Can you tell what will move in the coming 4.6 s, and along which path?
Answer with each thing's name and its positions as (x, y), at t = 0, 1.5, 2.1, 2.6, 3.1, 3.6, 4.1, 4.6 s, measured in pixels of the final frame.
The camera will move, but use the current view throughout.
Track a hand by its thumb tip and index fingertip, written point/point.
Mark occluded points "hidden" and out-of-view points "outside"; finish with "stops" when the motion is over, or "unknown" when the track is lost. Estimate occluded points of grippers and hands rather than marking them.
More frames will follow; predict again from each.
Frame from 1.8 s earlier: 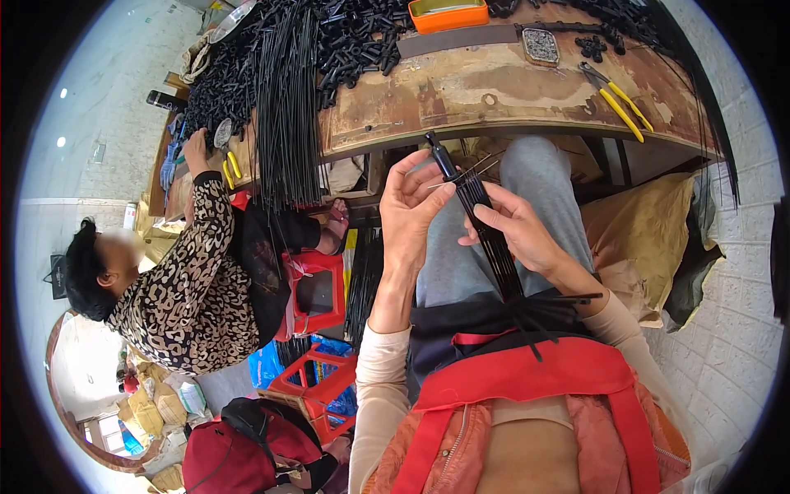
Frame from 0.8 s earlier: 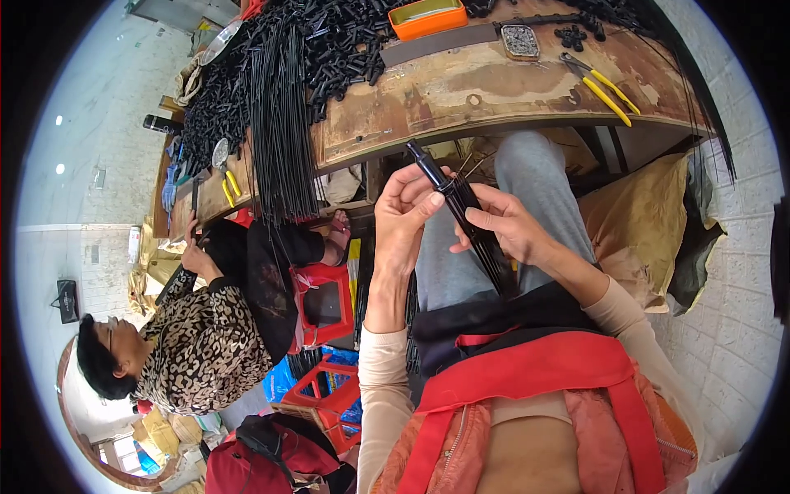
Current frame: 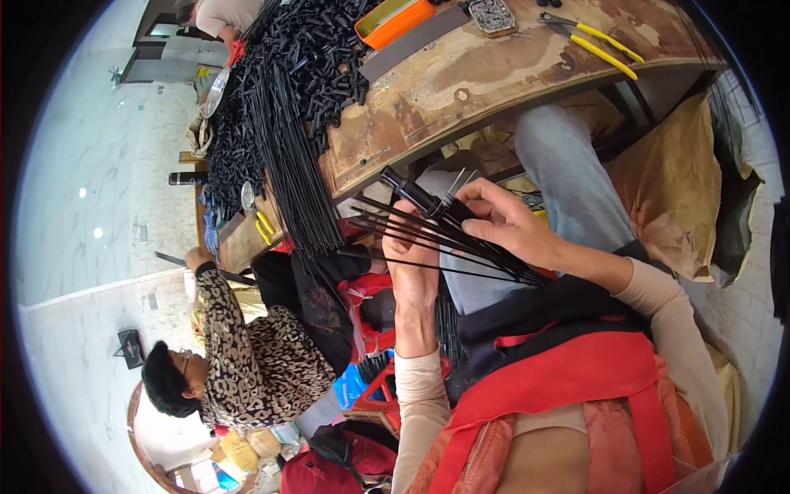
black umbrella rib assembly: (454, 231) (447, 217) (444, 230) (447, 228) (458, 200) (454, 221) (458, 217) (465, 215)
left hand: (428, 223)/(416, 201) (419, 208)/(412, 174) (423, 214)/(413, 187) (429, 225)/(424, 192) (422, 182)/(436, 171) (447, 190)/(435, 181) (454, 184)/(435, 180) (453, 183)/(438, 174)
right hand: (467, 227)/(455, 206) (454, 202)/(446, 203) (458, 212)/(449, 216) (464, 218)/(455, 219) (468, 192)/(459, 185) (459, 201)/(453, 188) (465, 197)/(464, 188) (471, 193)/(467, 186)

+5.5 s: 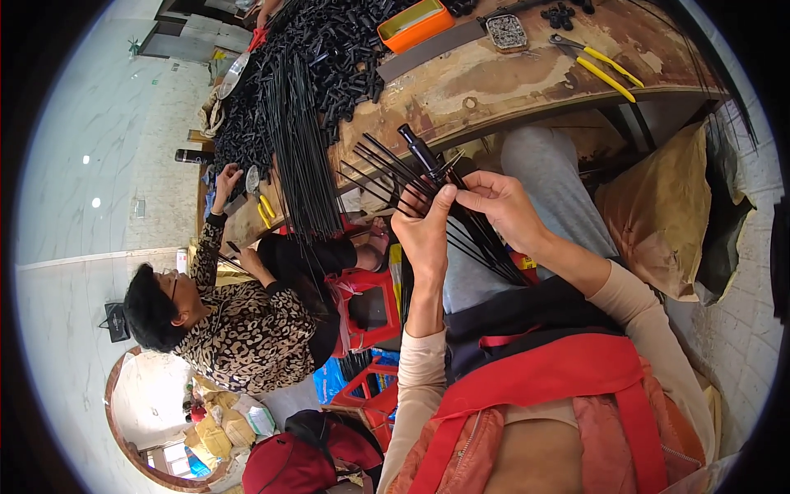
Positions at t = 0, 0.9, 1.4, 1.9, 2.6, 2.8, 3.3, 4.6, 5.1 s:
black umbrella rib assembly: (457, 216) (455, 214) (453, 211) (457, 205) (468, 211) (461, 210) (468, 199) (488, 205) (485, 198)
yellow-handled end-cutting pliers: (597, 64) (597, 64) (597, 64) (597, 64) (597, 64) (597, 64) (589, 44) (550, 222) (541, 204)
left hand: (451, 186)/(439, 178) (446, 185)/(439, 172) (452, 176)/(443, 172) (456, 172)/(452, 161) (460, 182)/(462, 178) (464, 185)/(477, 189) (481, 199)/(481, 183) (508, 210)/(517, 180) (501, 195)/(513, 171)
right hand: (459, 194)/(453, 190) (460, 191)/(455, 182) (458, 190)/(461, 179) (463, 188)/(465, 180) (465, 189)/(445, 189) (493, 205)/(488, 209) (581, 60)/(585, 60) (559, 247)/(555, 215) (563, 227)/(564, 197)

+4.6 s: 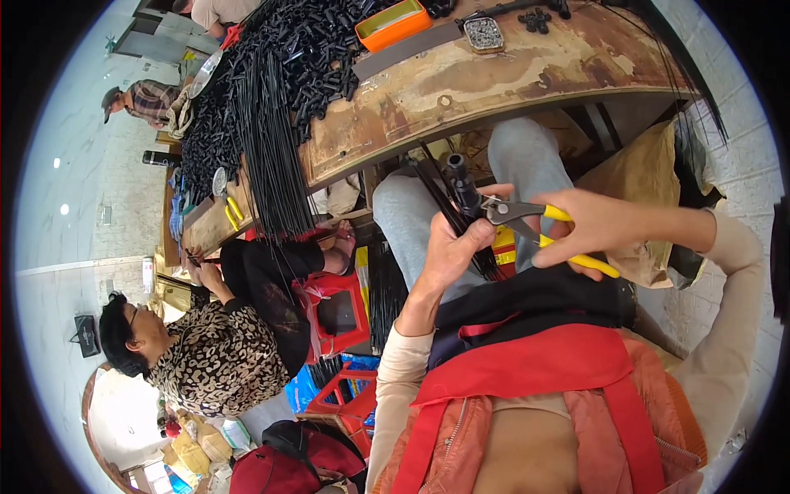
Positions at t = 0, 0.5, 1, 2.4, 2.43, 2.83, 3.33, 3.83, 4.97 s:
black umbrella rib assembly: (467, 212) (463, 205) (461, 219) (448, 209) (448, 208) (455, 216) (452, 208) (447, 211) (448, 196)
yellow-handled end-cutting pliers: (549, 230) (541, 208) (538, 232) (512, 176) (512, 176) (540, 218) (516, 180) (509, 186) (508, 176)
left hand: (491, 217)/(498, 185) (482, 201)/(493, 175) (467, 220)/(484, 216) (466, 200)/(470, 211) (466, 201)/(470, 212) (474, 214)/(474, 222) (475, 199)/(476, 211) (470, 202)/(471, 218) (469, 183)/(465, 168)
right hand: (547, 257)/(541, 222) (551, 236)/(552, 202) (533, 208)/(550, 272) (545, 182)/(495, 151) (544, 181)/(495, 150) (567, 269)/(545, 232) (550, 187)/(513, 155) (542, 173)/(502, 147) (541, 195)/(527, 158)

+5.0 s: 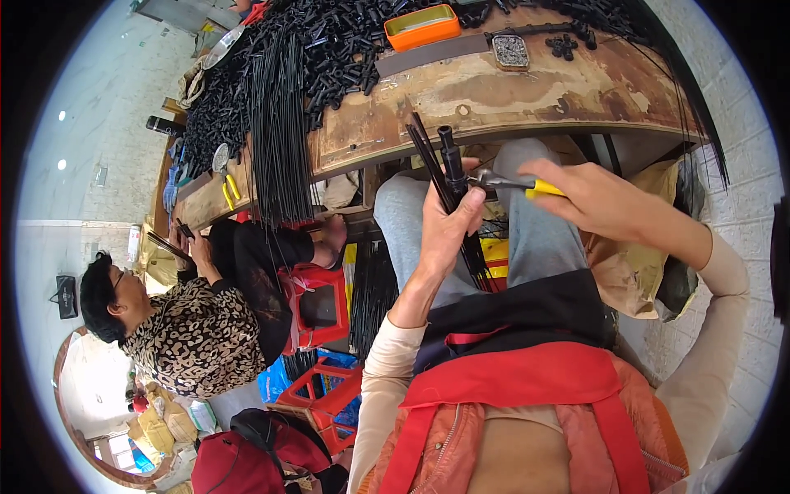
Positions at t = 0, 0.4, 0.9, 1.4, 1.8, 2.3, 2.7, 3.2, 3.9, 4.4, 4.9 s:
black umbrella rib assembly: (457, 200) (459, 204) (454, 209) (448, 217) (447, 220) (453, 226) (457, 224) (448, 202) (453, 214) (444, 196) (444, 187)
yellow-handled end-cutting pliers: (528, 185) (533, 185) (532, 199) (525, 217) (519, 230) (536, 244) (540, 231) (530, 204) (530, 229) (522, 70) (508, 46)
left hand: (479, 190)/(476, 176) (486, 195)/(483, 169) (486, 208)/(493, 182) (469, 217)/(482, 199) (471, 222)/(469, 212) (487, 241)/(481, 224) (488, 238)/(486, 223) (469, 203)/(477, 185) (485, 224)/(479, 212) (463, 185)/(469, 183) (466, 176)/(469, 176)
right hand: (547, 211)/(538, 174) (554, 209)/(544, 171) (556, 219)/(555, 182) (529, 234)/(523, 206) (522, 238)/(527, 243) (537, 250)/(549, 277) (537, 250)/(552, 263) (527, 216)/(534, 228) (521, 238)/(530, 253) (529, 81)/(524, 71) (518, 54)/(516, 47)

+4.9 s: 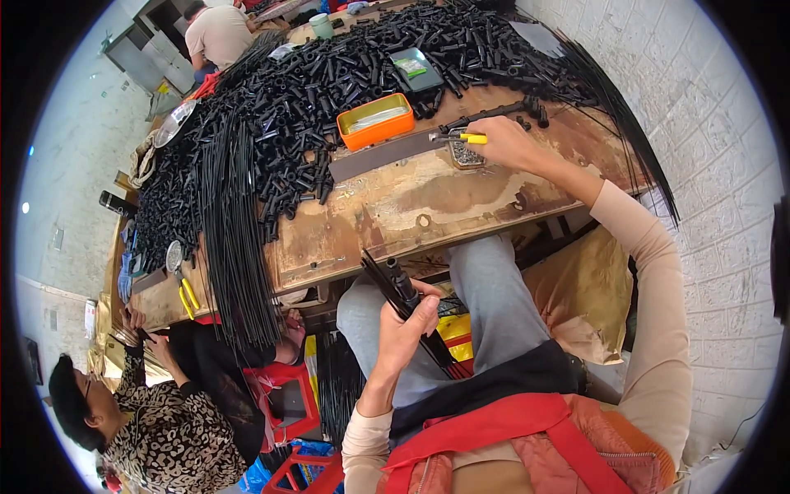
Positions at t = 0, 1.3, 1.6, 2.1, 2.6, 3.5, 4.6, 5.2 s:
black umbrella rib assembly: (413, 309) (422, 347) (438, 353) (432, 356) (429, 356) (431, 353) (416, 357) (305, 382)
yellow-handled end-cutting pliers: (464, 137) (502, 264) (506, 309) (500, 308) (494, 314) (503, 337) (486, 336) (525, 188)
left hand: (434, 298)/(436, 294) (438, 340)/(445, 303) (446, 362)/(459, 305) (440, 366)/(456, 305) (437, 363)/(451, 305) (424, 351)/(458, 337) (405, 354)/(445, 332) (215, 410)/(245, 345)
right hand: (474, 145)/(472, 137) (473, 298)/(474, 295) (474, 335)/(478, 321) (465, 346)/(467, 322) (460, 346)/(463, 328) (506, 358)/(498, 342) (485, 360)/(488, 342) (497, 277)/(496, 260)

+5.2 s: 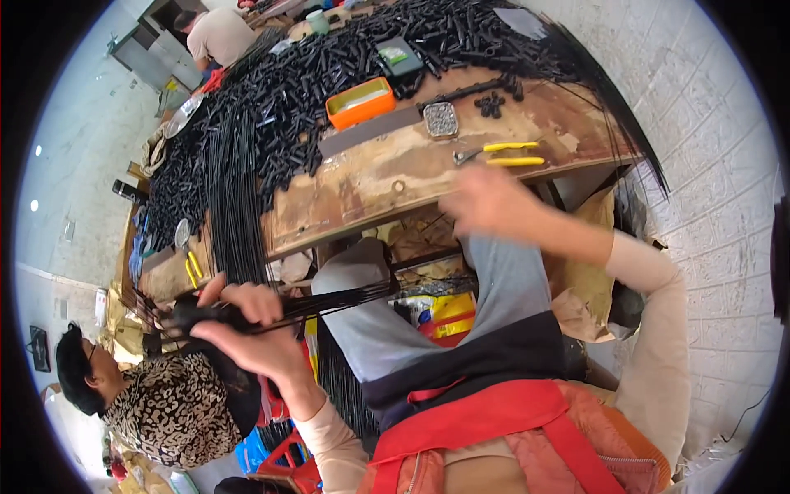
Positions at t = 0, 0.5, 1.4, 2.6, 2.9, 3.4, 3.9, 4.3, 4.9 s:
black umbrella rib assembly: (272, 311) (510, 230) (432, 274) (460, 279) (452, 292) (457, 303) (443, 296) (435, 300) (426, 307)
left hand: (192, 329)/(225, 276) (354, 258)/(372, 251) (415, 251)/(425, 238) (358, 220)/(363, 199) (365, 245)/(374, 224) (426, 272)/(428, 252) (423, 278)/(423, 257) (420, 285)/(416, 265) (422, 293)/(414, 278)
right hand: (467, 235)/(464, 216) (595, 229)/(606, 195) (442, 287)/(444, 266) (592, 240)/(593, 222) (617, 289)/(619, 293) (492, 322)/(474, 289) (461, 303)/(443, 273) (444, 288)/(429, 265) (434, 302)/(435, 280)

